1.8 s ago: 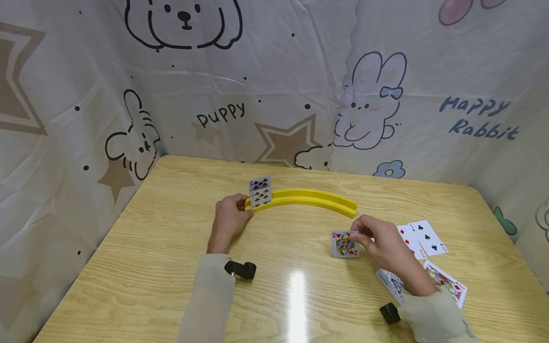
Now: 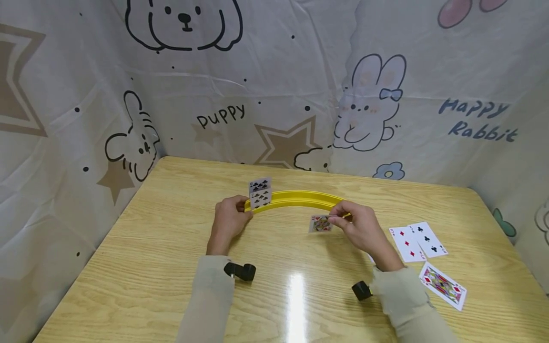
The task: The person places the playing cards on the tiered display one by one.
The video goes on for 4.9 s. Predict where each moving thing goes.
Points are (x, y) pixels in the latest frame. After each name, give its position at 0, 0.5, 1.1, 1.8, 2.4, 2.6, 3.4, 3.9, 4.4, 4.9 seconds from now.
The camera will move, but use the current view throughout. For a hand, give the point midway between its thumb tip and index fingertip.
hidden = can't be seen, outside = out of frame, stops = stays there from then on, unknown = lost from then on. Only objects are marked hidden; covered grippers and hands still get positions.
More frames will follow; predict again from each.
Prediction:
queen of hearts card: (321, 224) (317, 216) (309, 206) (300, 194) (293, 188) (291, 186) (288, 185) stops
right hand: (328, 217) (324, 210) (316, 200) (308, 188) (302, 182) (299, 181) (295, 179) (293, 180) (294, 179) (307, 183)

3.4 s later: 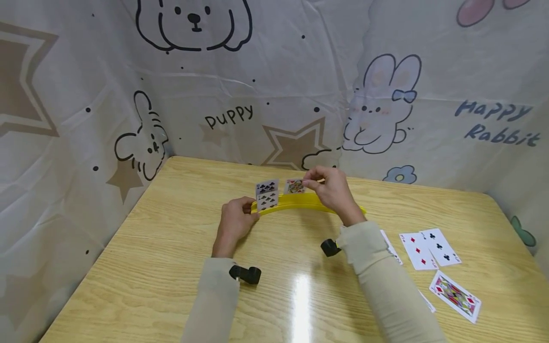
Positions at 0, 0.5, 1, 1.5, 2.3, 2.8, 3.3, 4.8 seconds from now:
right hand: (303, 181) (301, 182) (302, 181) (316, 186) (333, 196) (349, 204) (360, 211) (374, 232)

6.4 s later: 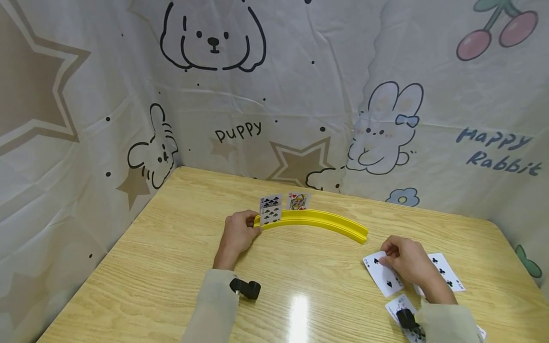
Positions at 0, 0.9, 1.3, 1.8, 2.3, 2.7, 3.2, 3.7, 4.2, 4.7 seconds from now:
two of spades card: (383, 273) (372, 262) (367, 255) (356, 238) (341, 227) (334, 222) (322, 218) (312, 215) (306, 214) (300, 214)
right hand: (378, 253) (374, 245) (370, 239) (363, 229) (350, 220) (343, 217) (331, 213) (321, 210) (315, 209) (311, 209)

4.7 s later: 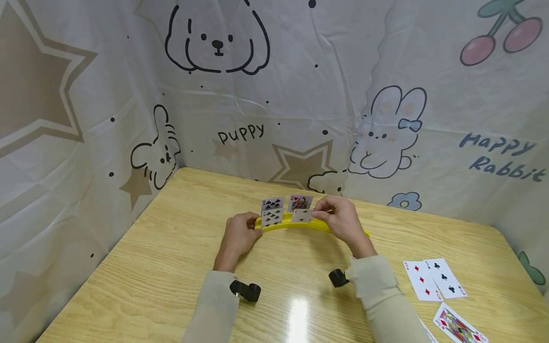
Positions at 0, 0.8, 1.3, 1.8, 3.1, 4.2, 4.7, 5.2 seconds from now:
right hand: (312, 211) (309, 212) (307, 212) (311, 211) (343, 231) (365, 257) (375, 268) (390, 282)

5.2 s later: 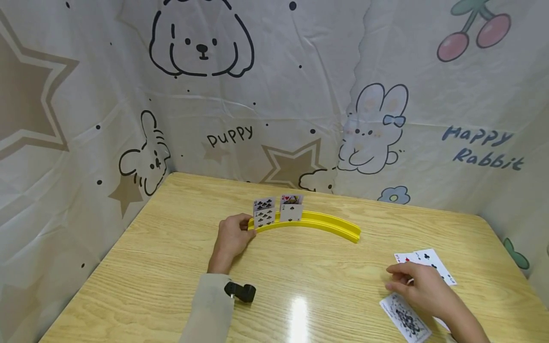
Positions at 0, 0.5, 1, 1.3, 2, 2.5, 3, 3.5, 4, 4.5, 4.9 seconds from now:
black-and-white joker card: (406, 318) (406, 318) (406, 317) (407, 318) (402, 319) (390, 296) (377, 277) (366, 262) (360, 253) (350, 240) (344, 230)
right hand: (381, 275) (386, 287) (388, 294) (389, 295) (393, 293) (389, 276) (383, 263) (374, 250) (369, 242) (360, 231) (353, 221)

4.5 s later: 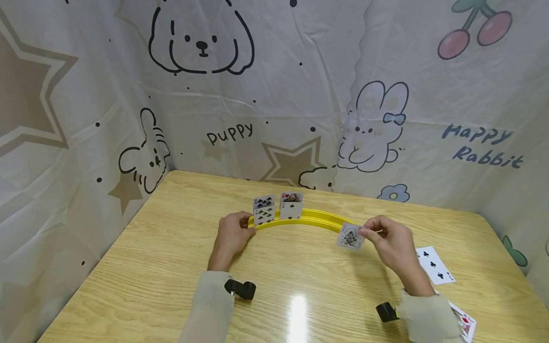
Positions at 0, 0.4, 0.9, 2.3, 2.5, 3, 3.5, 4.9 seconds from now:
black-and-white joker card: (351, 237) (344, 228) (337, 219) (322, 203) stops
right hand: (360, 229) (353, 219) (345, 211) (330, 197) (329, 197) (328, 197) (332, 194) (355, 217)

